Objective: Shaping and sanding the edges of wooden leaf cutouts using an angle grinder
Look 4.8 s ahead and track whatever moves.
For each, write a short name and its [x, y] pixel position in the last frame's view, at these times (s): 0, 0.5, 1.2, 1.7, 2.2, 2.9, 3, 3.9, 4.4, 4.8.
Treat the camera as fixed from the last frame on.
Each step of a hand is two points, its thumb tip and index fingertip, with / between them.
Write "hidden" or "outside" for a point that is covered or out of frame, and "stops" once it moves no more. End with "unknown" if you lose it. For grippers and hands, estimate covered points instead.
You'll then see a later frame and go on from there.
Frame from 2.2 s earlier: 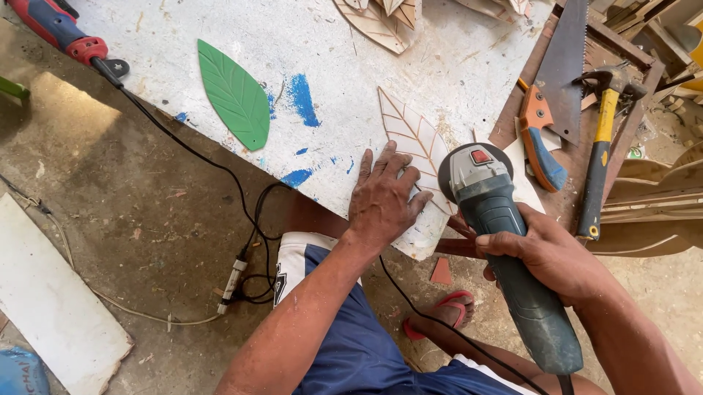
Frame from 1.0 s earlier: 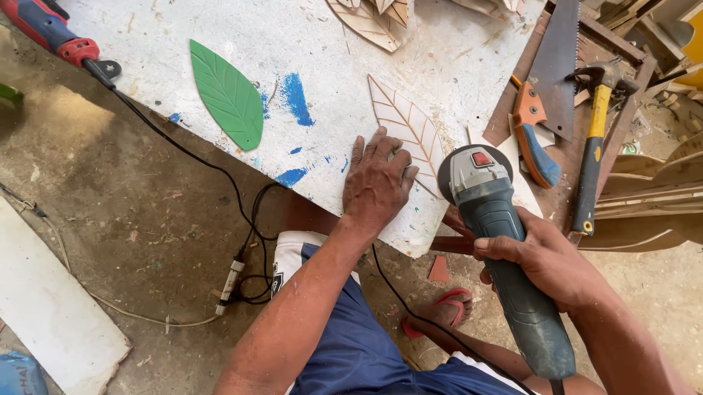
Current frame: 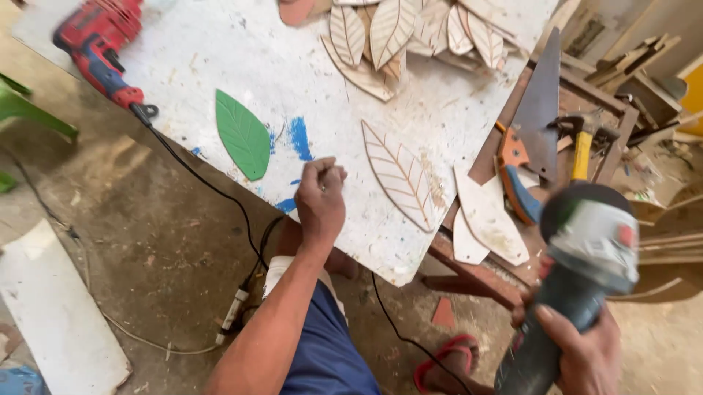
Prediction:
angle grinder: [566, 291] [608, 303] [657, 317] [662, 333] [631, 324] [571, 311] [567, 310] [486, 244] [463, 185] [456, 177]
pale wooden leaf cutout with carved veins: [398, 176] [414, 148] outside [402, 35] stops
stained wooden leaf cutout: [490, 217] [490, 217] [490, 217] [498, 225] [408, 217] [401, 188] [389, 198] [393, 194] [405, 192] [401, 190]
left hand: [333, 170]/[335, 162] [420, 190]/[397, 142] [429, 22]/[429, 4] [486, 229]/[489, 199] [361, 214]/[387, 202] [393, 209]/[386, 205] [381, 204]/[375, 201] [382, 230]/[380, 194] [389, 210]/[389, 182] [387, 208]/[389, 181]

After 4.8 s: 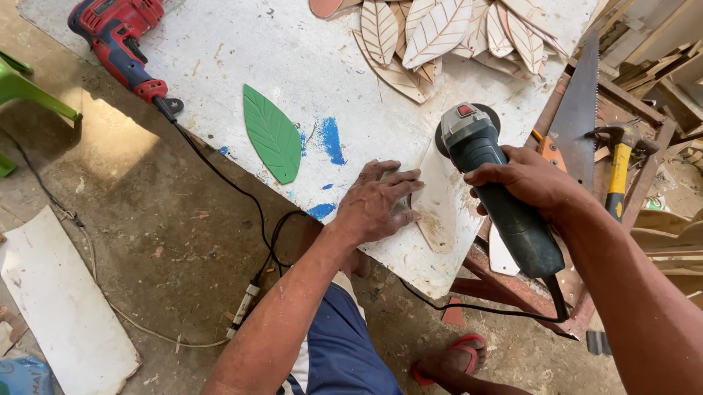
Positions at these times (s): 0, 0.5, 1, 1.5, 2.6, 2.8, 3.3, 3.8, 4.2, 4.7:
angle grinder: [500, 189] [495, 191] [498, 203] [499, 220] [523, 279] [527, 291] [528, 347] [573, 362] [530, 270] [517, 256]
stained wooden leaf cutout: [436, 197] [435, 201] [436, 200] [434, 199] [431, 198] [431, 196] [432, 194] [435, 199] [440, 230] [440, 238]
left hand: [421, 216]/[423, 187] [420, 216]/[422, 187] [418, 218]/[415, 194] [417, 218]/[414, 194] [421, 219]/[419, 173] [421, 218]/[419, 174] [421, 217]/[419, 175] [450, 241]/[421, 192] [442, 265]/[425, 223] [440, 269]/[426, 225]
right hand: [470, 180]/[476, 173] [466, 181]/[472, 174] [464, 193]/[472, 184] [469, 211]/[474, 202] [489, 275]/[501, 268] [490, 291]/[497, 278] [506, 352]/[500, 310] [552, 389]/[542, 368] [508, 270]/[507, 250] [490, 254]/[495, 244]

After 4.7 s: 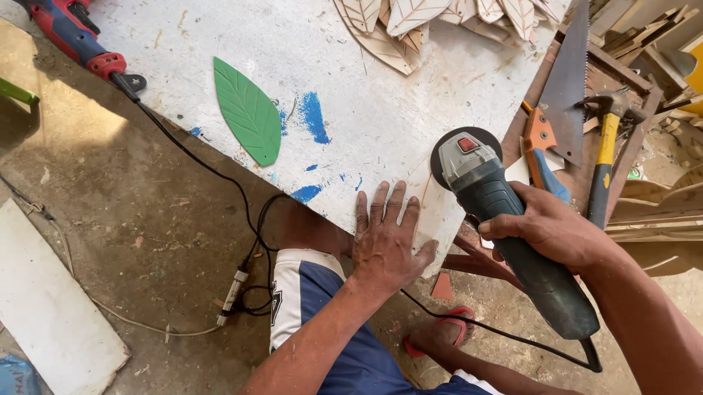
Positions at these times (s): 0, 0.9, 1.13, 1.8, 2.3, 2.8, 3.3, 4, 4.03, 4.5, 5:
angle grinder: [511, 228] [508, 231] [498, 259] [492, 242] [494, 259] [483, 284] [475, 250] [481, 290] [482, 291] [475, 289] [468, 248]
stained wooden leaf cutout: [432, 214] [425, 207] [420, 217] [419, 210] [414, 213] [410, 213] [413, 214] [413, 209] [413, 210] [409, 210] [406, 216]
left hand: [433, 245]/[417, 201] [422, 249]/[412, 202] [418, 247]/[409, 211] [413, 248]/[409, 210] [408, 255]/[403, 221] [410, 254]/[404, 228] [405, 251]/[403, 229] [408, 244]/[401, 234] [407, 244]/[400, 236] stops
right hand: [484, 228]/[488, 217] [483, 226]/[485, 214] [475, 258]/[477, 244] [461, 241]/[468, 226] [467, 257]/[468, 239] [461, 279]/[463, 266] [449, 252]/[456, 234] [459, 289]/[455, 271] [459, 289]/[455, 272] [450, 287]/[455, 271] [438, 253]/[448, 234]

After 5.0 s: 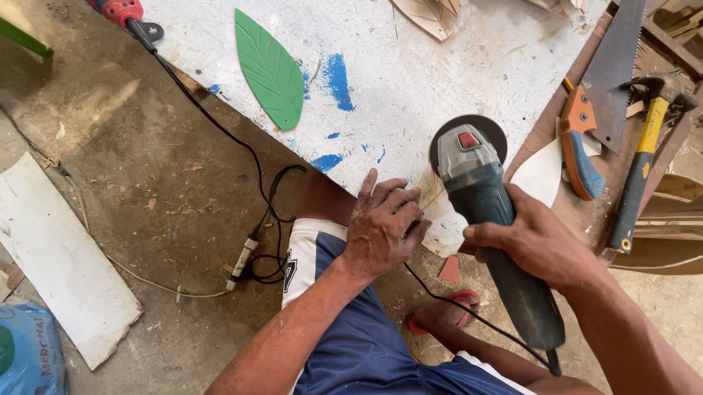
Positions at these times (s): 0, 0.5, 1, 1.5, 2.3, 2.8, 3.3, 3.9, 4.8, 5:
angle grinder: [497, 228] [592, 270] [572, 233] [529, 210] [535, 205] [535, 234] [522, 200] [545, 246] [561, 263] [557, 270]
stained wooden leaf cutout: [431, 192] [458, 170] [466, 161] [450, 158] [459, 161] [454, 159] [458, 160] [457, 162] [466, 165] [465, 167]
left hand: [427, 219]/[416, 214] [477, 233]/[464, 224] [472, 204]/[461, 182] [448, 196]/[454, 182] [454, 181]/[450, 182] [438, 150]/[438, 124] [438, 151]/[439, 126] [440, 153]/[445, 126] [446, 158]/[445, 128] [447, 157]/[445, 129]
right hand: [465, 231]/[475, 213] [570, 267]/[561, 252] [547, 224]/[546, 212] [499, 191]/[501, 189] [510, 185]/[515, 186] [506, 214]/[511, 215] [499, 179]/[510, 183] [517, 232]/[520, 224] [534, 250]/[539, 241] [530, 257]/[535, 250]

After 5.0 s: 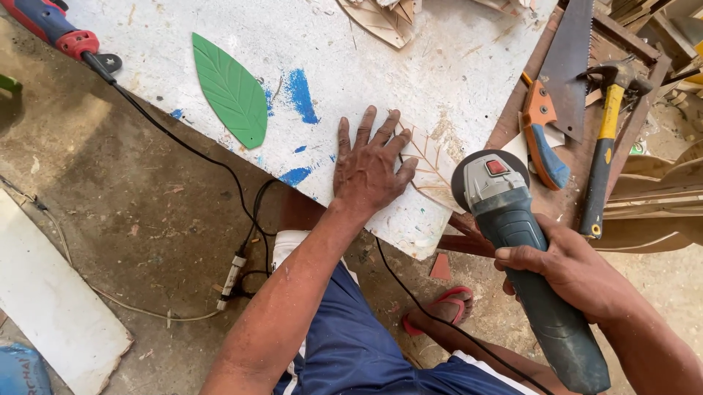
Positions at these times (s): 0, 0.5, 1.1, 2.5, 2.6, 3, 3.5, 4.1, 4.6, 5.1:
angle grinder: [525, 266] [517, 255] [583, 226] [602, 262] [554, 271] [492, 294] [482, 295] [484, 294] [507, 293] [484, 274]
stained wooden leaf cutout: [432, 170] [432, 166] [436, 166] [411, 176] [417, 177] [419, 172] [416, 170] [411, 169] [434, 173] [439, 168]
left hand: [413, 162]/[410, 135] [415, 163]/[409, 134] [388, 137]/[390, 116] [421, 140]/[414, 135] [420, 144]/[410, 144] [429, 137]/[410, 123] [426, 136]/[406, 130] [424, 140]/[405, 112] [457, 140]/[438, 125] [456, 144]/[443, 133]
right hand: [498, 254]/[504, 247] [489, 243]/[497, 232] [560, 243]/[557, 212] [586, 300]/[567, 268] [535, 313]/[526, 282] [472, 324]/[473, 297] [463, 325]/[465, 294] [462, 301]/[468, 277] [483, 334]/[488, 292] [464, 318]/[470, 275]

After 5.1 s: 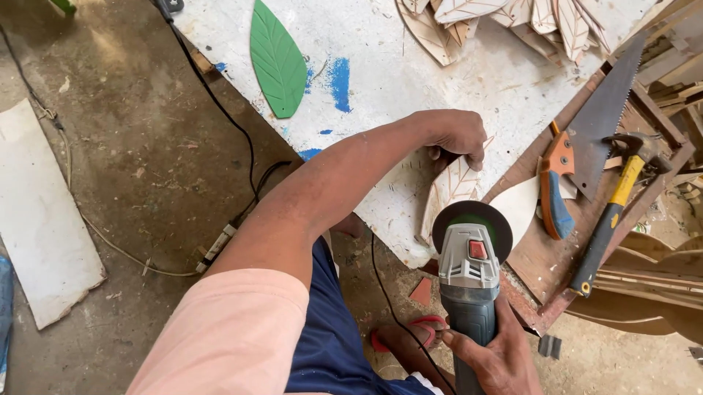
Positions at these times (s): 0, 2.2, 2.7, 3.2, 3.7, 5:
angle grinder: [472, 294] [614, 362] [616, 369] [587, 336] [545, 322] [533, 297]
stained wooden leaf cutout: [453, 189] outside outside stops
plain white wooden leaf cutout: [516, 206] [516, 206] [513, 221] [447, 159] [430, 173] [441, 178]
left hand: [477, 168]/[467, 154] outside/[467, 14] [515, 214]/[512, 188] [481, 197]/[458, 160] [418, 215]/[421, 169] [413, 201]/[421, 177]
right hand: [444, 330]/[458, 293] [581, 383]/[575, 355] [593, 385]/[575, 351] [569, 356]/[549, 332] [522, 361]/[495, 330] [512, 302]/[513, 282]

